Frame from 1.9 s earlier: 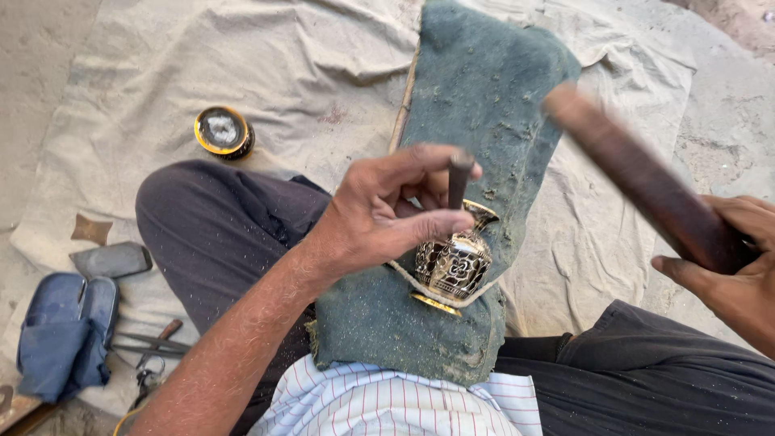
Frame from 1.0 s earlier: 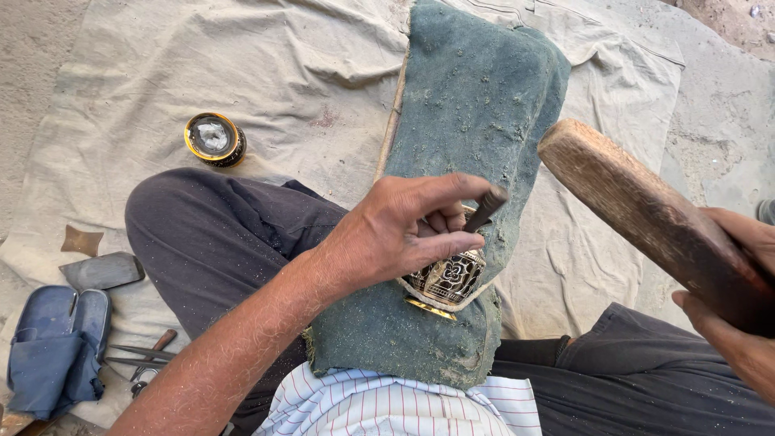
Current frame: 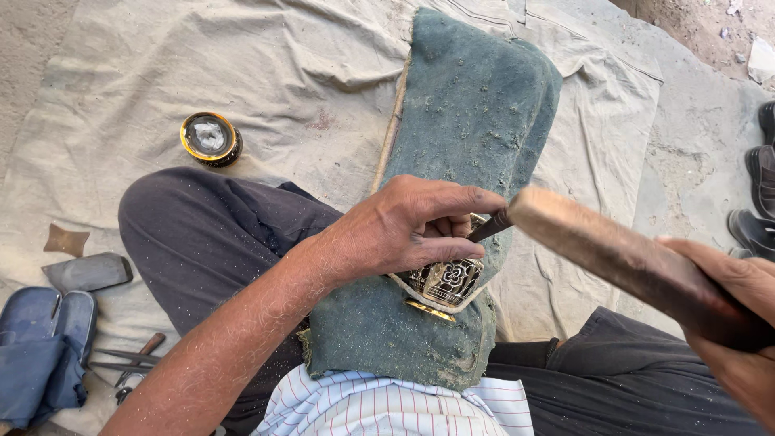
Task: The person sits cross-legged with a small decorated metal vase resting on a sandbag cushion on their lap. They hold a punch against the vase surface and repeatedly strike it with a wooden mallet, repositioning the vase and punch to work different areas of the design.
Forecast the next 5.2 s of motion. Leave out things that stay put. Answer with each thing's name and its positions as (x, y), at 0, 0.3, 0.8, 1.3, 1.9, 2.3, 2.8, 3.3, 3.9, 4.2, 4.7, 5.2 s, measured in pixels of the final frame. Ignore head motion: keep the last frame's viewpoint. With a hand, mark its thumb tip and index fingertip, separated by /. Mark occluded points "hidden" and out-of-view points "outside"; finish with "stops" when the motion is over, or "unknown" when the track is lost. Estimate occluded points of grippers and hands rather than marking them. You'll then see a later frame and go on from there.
wooden mallet stick: (642, 269) (669, 247) (740, 226) (649, 282) (742, 265) (699, 277) (633, 295) (654, 284) (742, 346) (616, 245) (565, 255) (561, 280)
metal punch: (490, 226) (494, 226) (495, 230) (497, 235) (499, 240) (499, 242) (499, 243) (508, 231) (505, 242) (406, 162) (292, 221) (474, 237)
left hand: (477, 258)/(508, 204) (478, 260)/(509, 208) (479, 261)/(514, 212) (479, 264)/(517, 215) (480, 266)/(520, 223) (480, 267)/(520, 227) (479, 266)/(523, 227) (486, 262)/(526, 214) (484, 267)/(522, 231) (406, 202)/(417, 167) (312, 246)/(303, 213) (483, 265)/(482, 227)
right hand: (666, 307)/(669, 266) (646, 319)/(660, 270) (659, 320)/(676, 281) (647, 321)/(673, 272) (654, 330)/(675, 292) (656, 333)/(682, 277) (659, 330)/(684, 272) (654, 329)/(687, 282) (663, 325)/(682, 283) (594, 303)/(619, 263) (535, 300)/(545, 267) (537, 315)/(545, 271)

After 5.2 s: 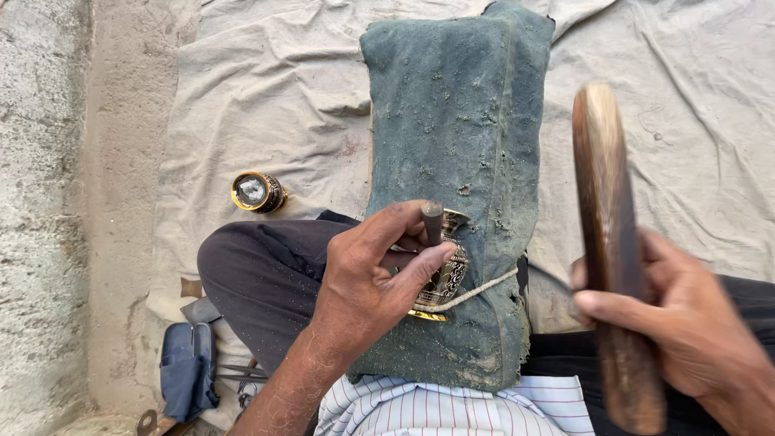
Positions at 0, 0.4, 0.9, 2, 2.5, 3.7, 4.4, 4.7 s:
wooden mallet stick: (615, 248) (672, 171) (596, 216) (592, 153) (715, 126) (604, 115) (554, 161) (558, 189)
metal punch: (432, 225) (450, 228) (446, 225) (439, 220) (431, 218) (421, 224) (417, 226) (418, 229)
left hand: (449, 253)/(440, 212) (455, 251)/(448, 202) (454, 251)/(444, 201) (449, 248)/(438, 199) (443, 245)/(429, 197) (438, 245)/(416, 206) stops
right hand: (584, 298)/(597, 241) (620, 299)/(634, 254) (637, 251)/(628, 196) (630, 238)/(638, 208) (631, 217)/(645, 204) (657, 197)/(652, 151) (647, 190)/(623, 170) (691, 187)/(654, 170)

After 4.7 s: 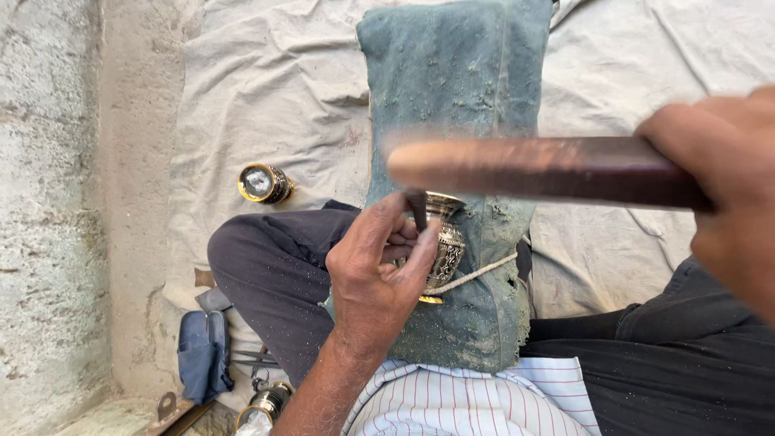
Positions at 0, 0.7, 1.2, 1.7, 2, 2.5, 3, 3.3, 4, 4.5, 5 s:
wooden mallet stick: (557, 170) (715, 166) (674, 212) (710, 234) (680, 243) (691, 277) (714, 304) outside outside (744, 358) outside
metal punch: (418, 211) (458, 194) (463, 203) (471, 215) (465, 206) (479, 214) (479, 221) (480, 224) (480, 236) stops
left hand: (435, 229)/(413, 193) (455, 231)/(459, 174) (457, 238)/(472, 188) (450, 244)/(475, 194) (453, 236)/(475, 185) (457, 246)/(489, 197) (453, 253)/(495, 203) (454, 256)/(498, 207) (454, 262)/(506, 218) (449, 261)/(500, 224) (450, 262)/(506, 227)
right hand: (689, 162)/(653, 147) (638, 278)/(669, 260) (651, 317)/(672, 281) (632, 340)/(671, 299) (642, 332)/(690, 280) (671, 343)/(712, 297) (683, 376)/(731, 346) (702, 381)/(758, 363) (716, 404)/(769, 385) (724, 411)/outside (754, 396)/outside

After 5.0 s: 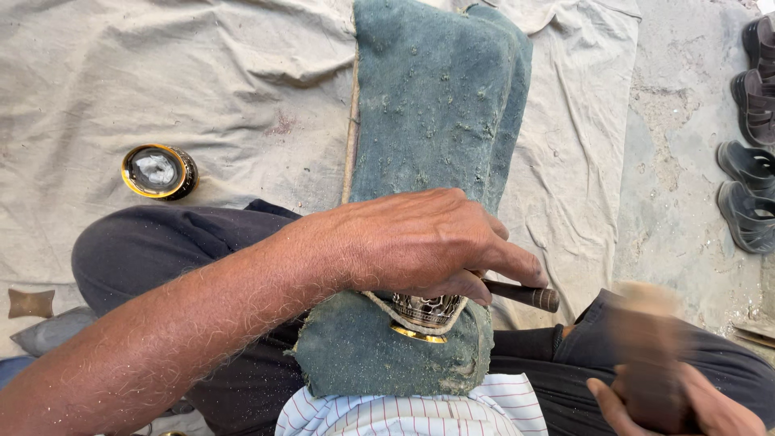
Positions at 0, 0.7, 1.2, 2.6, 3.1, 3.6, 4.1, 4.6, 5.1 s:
wooden mallet stick: (648, 357) (638, 355) (685, 388) (620, 260) (658, 251) (749, 263) (694, 268) (626, 280) (689, 286)
metal punch: (521, 293) (528, 290) (523, 301) (477, 246) (480, 253) (483, 257) (483, 264) (484, 271) (486, 274)
left hand: (486, 312)/(546, 283) (493, 310)/(553, 280) (487, 315)/(541, 294) (463, 279)/(486, 221) (463, 285)/(494, 230) (463, 289)/(496, 237) (464, 293)/(499, 245) (462, 296)/(505, 250) (463, 298)/(509, 254)
right hand: (614, 378)/(636, 384) (600, 390)/(617, 377) (571, 395)/(596, 367) (677, 307)/(678, 262) (667, 306)/(680, 264) (683, 285)/(677, 268) (675, 310)/(690, 278) (679, 326)/(677, 292) (661, 322)/(678, 278)

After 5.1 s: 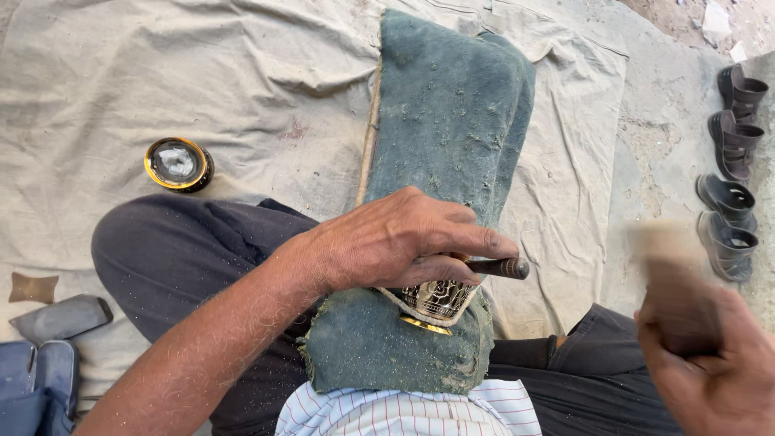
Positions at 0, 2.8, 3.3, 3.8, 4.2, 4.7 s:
wooden mallet stick: (676, 291) (556, 318) (595, 332) (609, 377) (587, 384) (578, 294)
metal punch: (496, 268) hidden hidden (405, 276) (465, 273) (507, 250)
engraved black and gold vase: (437, 294) hidden (429, 268) (438, 289) stops
right hand: (651, 324)/(666, 283) (485, 317)/(497, 307) (484, 337)/(516, 329) (488, 356)/(526, 348) (477, 365)/(513, 356) (500, 330)/(519, 305)

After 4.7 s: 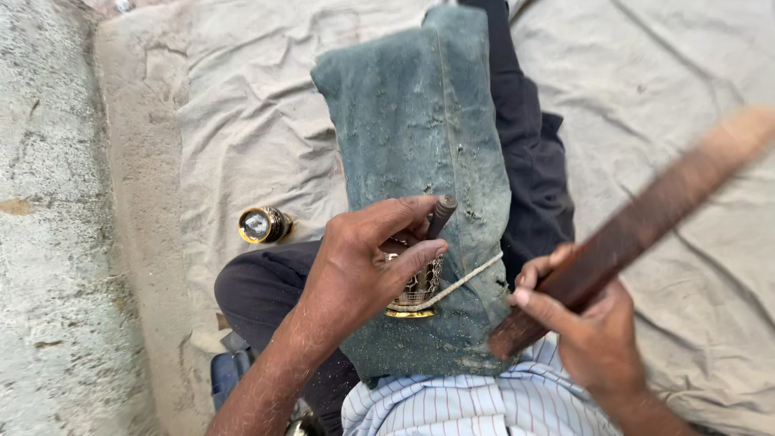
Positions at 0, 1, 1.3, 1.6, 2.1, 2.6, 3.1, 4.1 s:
wooden mallet stick: (630, 236) (565, 214) (602, 171) (678, 161) (666, 216) (585, 239) (572, 232) (603, 212)
metal punch: (440, 218) (428, 233) (438, 231) (451, 226) (447, 237) (446, 231) (447, 228) (452, 230)
left hand: (445, 253)/(439, 204) (439, 251)/(426, 211) (446, 251)/(437, 217) (451, 249)/(447, 213) (450, 262)/(449, 219) (449, 255)/(443, 214) (446, 258)/(444, 212) (444, 256)/(450, 209)
right hand: (526, 302)/(550, 268) (617, 263)/(601, 193) (610, 246)/(614, 210) (617, 257)/(620, 201) (619, 269)/(624, 218) (616, 289)/(618, 224) (618, 290)/(599, 221) (609, 289)/(602, 221)

